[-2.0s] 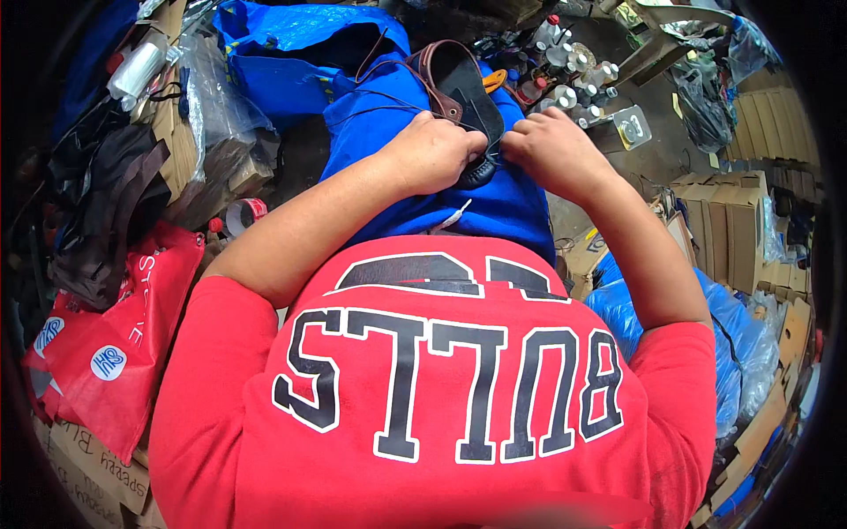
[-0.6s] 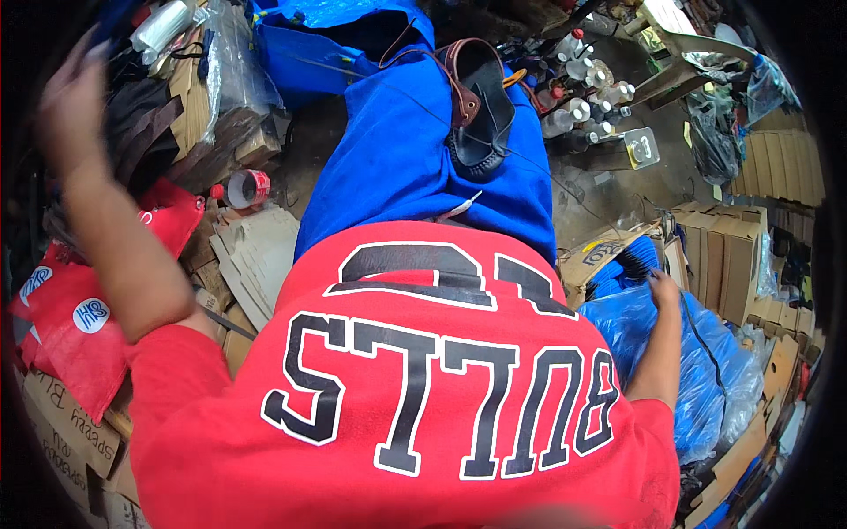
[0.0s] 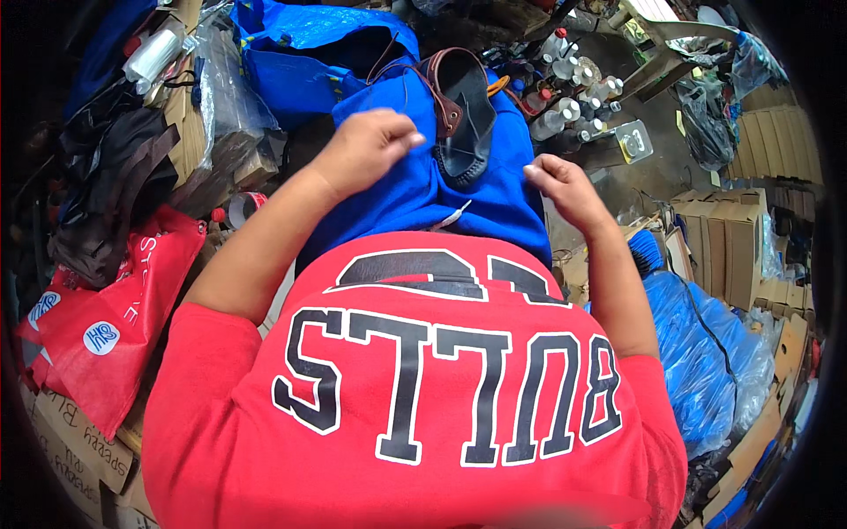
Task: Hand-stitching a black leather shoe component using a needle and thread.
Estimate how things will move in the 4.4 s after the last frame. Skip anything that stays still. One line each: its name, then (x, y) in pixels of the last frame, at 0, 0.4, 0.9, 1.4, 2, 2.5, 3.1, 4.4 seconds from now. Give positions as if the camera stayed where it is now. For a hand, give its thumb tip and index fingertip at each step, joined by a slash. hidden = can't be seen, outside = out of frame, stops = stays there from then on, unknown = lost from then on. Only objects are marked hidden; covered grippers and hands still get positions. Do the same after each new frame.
black and brown leather shoe upper: (463, 119) (468, 144) (469, 103) (469, 97) (479, 129) (480, 119) (460, 123) (454, 92)
black stitching thread: (479, 122) (396, 87) (397, 83) (402, 86) (405, 87) (523, 162) (477, 118) (399, 108)
steel sewing needle: hidden (499, 147) (493, 158) (495, 161) (542, 147) (577, 139) (509, 167) (498, 170)
left hand: (413, 137)/(413, 126) (481, 149)/(486, 138) (480, 154)/(491, 149) (475, 159)/(494, 160) (469, 148)/(480, 127) (461, 163)/(469, 152) (412, 51)/(405, 90) (403, 59)/(399, 45)
right hand: (528, 167)/(532, 174) (519, 151)/(511, 144) (506, 168)/(502, 160) (518, 168)/(500, 162) (501, 157)/(498, 158) (583, 127)/(561, 127) (578, 143)/(569, 179) (476, 150)/(496, 165)

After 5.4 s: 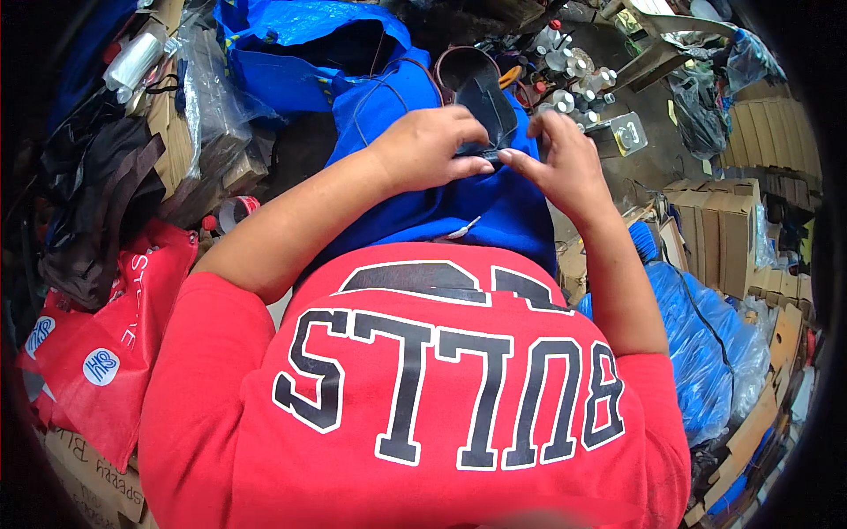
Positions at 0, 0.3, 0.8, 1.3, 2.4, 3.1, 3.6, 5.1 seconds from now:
black and brown leather shoe upper: (484, 108) (480, 116) (495, 117) (487, 112) (485, 149) (480, 146) (478, 139) (474, 137)
black stitching thread: (371, 103) (422, 158) (403, 157) (411, 145) (399, 86) (399, 79) (398, 77) (523, 164)
steel sewing needle: hidden hidden hidden hidden (519, 171) (516, 169) (509, 158) (514, 148)
left hand: (480, 174)/(471, 148) (393, 213)/(391, 192) (341, 187)/(333, 172) (444, 80)/(428, 67) (509, 149)/(505, 135) (508, 149)/(504, 135) (505, 147)/(507, 138) (498, 139)/(512, 140)
right hand: (512, 153)/(536, 129) (544, 224)/(553, 221) (541, 142)/(542, 125) (504, 166)/(516, 172) (527, 184)/(543, 188) (528, 184)/(545, 184) (520, 165)/(529, 164) (548, 163)/(530, 149)

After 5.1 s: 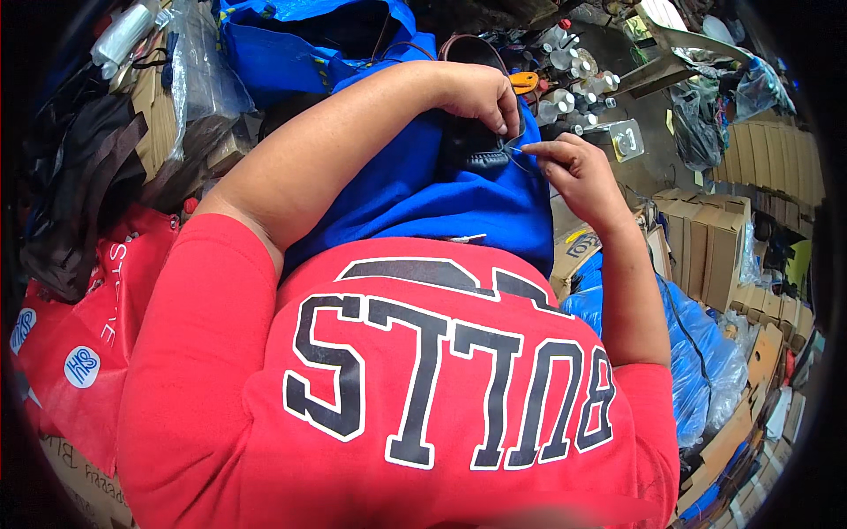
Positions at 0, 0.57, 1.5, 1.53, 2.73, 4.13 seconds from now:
black and brown leather shoe upper: (474, 132) (471, 131) (484, 110) (485, 110) (491, 105) (492, 101)
black stitching thread: (521, 164) (518, 161) (479, 133) (479, 132) (380, 92) (524, 170)
left hand: (498, 136)/(511, 137) (489, 144)/(510, 140) (444, 128)/(464, 124) (445, 134)/(460, 130) (470, 145)/(484, 143) (478, 138)/(482, 137)
right hand: (547, 165)/(531, 149) (537, 163)/(520, 151) (517, 179)/(506, 156) (516, 180)/(504, 156) (521, 168)/(505, 147) (563, 137)/(564, 134)

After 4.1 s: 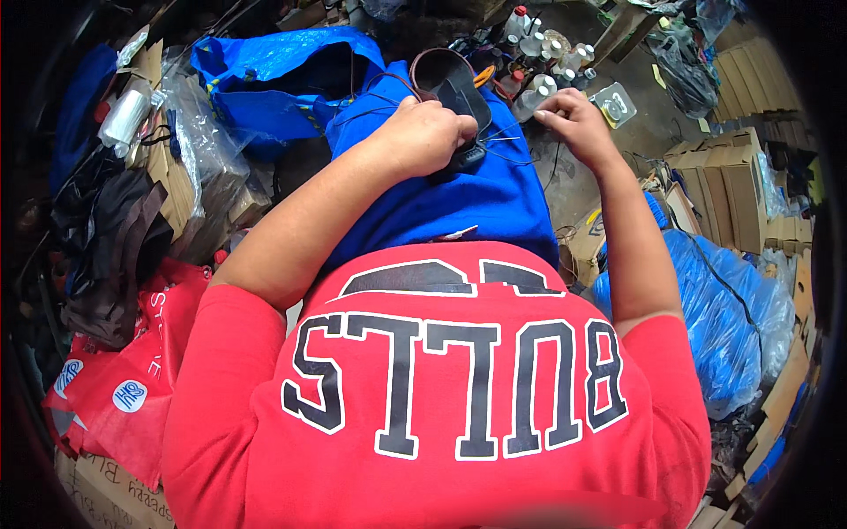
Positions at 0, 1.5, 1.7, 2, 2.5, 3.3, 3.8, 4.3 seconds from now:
black and brown leather shoe upper: (458, 103) (448, 110) (448, 110) (448, 110) (448, 110) (452, 138) (445, 89) (447, 84)
black stitching thread: (510, 159) (359, 115) (356, 122) (360, 126) (392, 124) (367, 89) (363, 84) (343, 109)
steel sewing needle: (506, 139) hidden hidden hidden hidden (488, 137) (479, 141) hidden
right hand: (539, 117)/(539, 114) (642, 203)/(642, 195) (643, 209)/(645, 197) (507, 157)/(505, 136) (543, 147)/(532, 131) (505, 138)/(497, 132) (497, 150)/(489, 141) (494, 144)/(485, 144)

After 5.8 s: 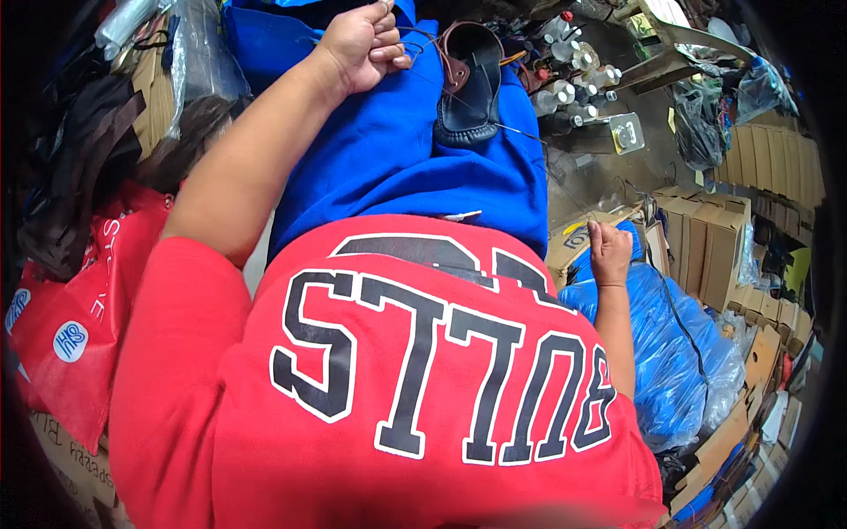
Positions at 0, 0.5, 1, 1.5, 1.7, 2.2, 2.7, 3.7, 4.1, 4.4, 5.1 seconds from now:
black and brown leather shoe upper: (468, 87) (468, 87) (478, 83) (480, 103) (483, 90) (482, 86) (478, 117) (477, 108) (478, 108) (476, 108) (481, 114)
black stitching thread: (519, 132) (423, 80) (424, 79) (415, 81) (402, 85) (388, 95) (439, 161) (423, 154) stops
left hand: outside/(377, 25) (438, 29)/(412, 21) (437, 55)/(434, 37) (510, 84)/(487, 66) (431, 497)/(507, 370) outside/(580, 458) (511, 116)/(516, 104) (495, 114)/(513, 115) (497, 115)/(514, 118) (497, 116)/(512, 119) (493, 129)/(517, 128)
right hand: (590, 222)/(597, 240) (535, 123)/(542, 80) (495, 128)/(509, 131) (497, 127)/(511, 132) (498, 126)/(514, 131) (501, 124)/(515, 128) (508, 143)/(523, 149) (540, 154)/(528, 137) (535, 153)/(523, 135) stops

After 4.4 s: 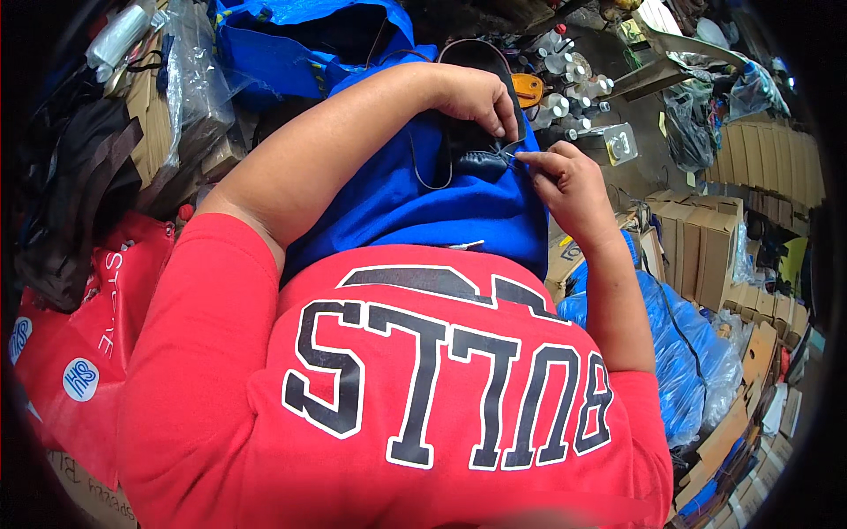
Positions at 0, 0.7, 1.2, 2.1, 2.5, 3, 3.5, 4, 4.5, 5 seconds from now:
black and brown leather shoe upper: (476, 132) (481, 138) (478, 136) (488, 109) stops
black stitching thread: (426, 184) (426, 185) (416, 152) (376, 88) (376, 88) (386, 72) (379, 74) (388, 69) (387, 73) (384, 75)
left hand: (497, 139)/(510, 141) (493, 152)/(517, 149) (484, 112)/(505, 103) (464, 138)/(482, 140) (464, 137)/(479, 142) (476, 137)/(486, 143) (462, 138)/(478, 139) (461, 148)/(476, 143) (475, 154)/(473, 142) (464, 136)/(468, 135)
right hand: (535, 175)/(522, 157) (529, 173)/(517, 158) (510, 161)/(509, 146) (523, 166)/(508, 154) (521, 166)/(506, 155) (522, 173)/(504, 154) (524, 176)/(506, 152) (517, 172)/(511, 154) (507, 165)/(502, 148) (521, 159)/(523, 155)

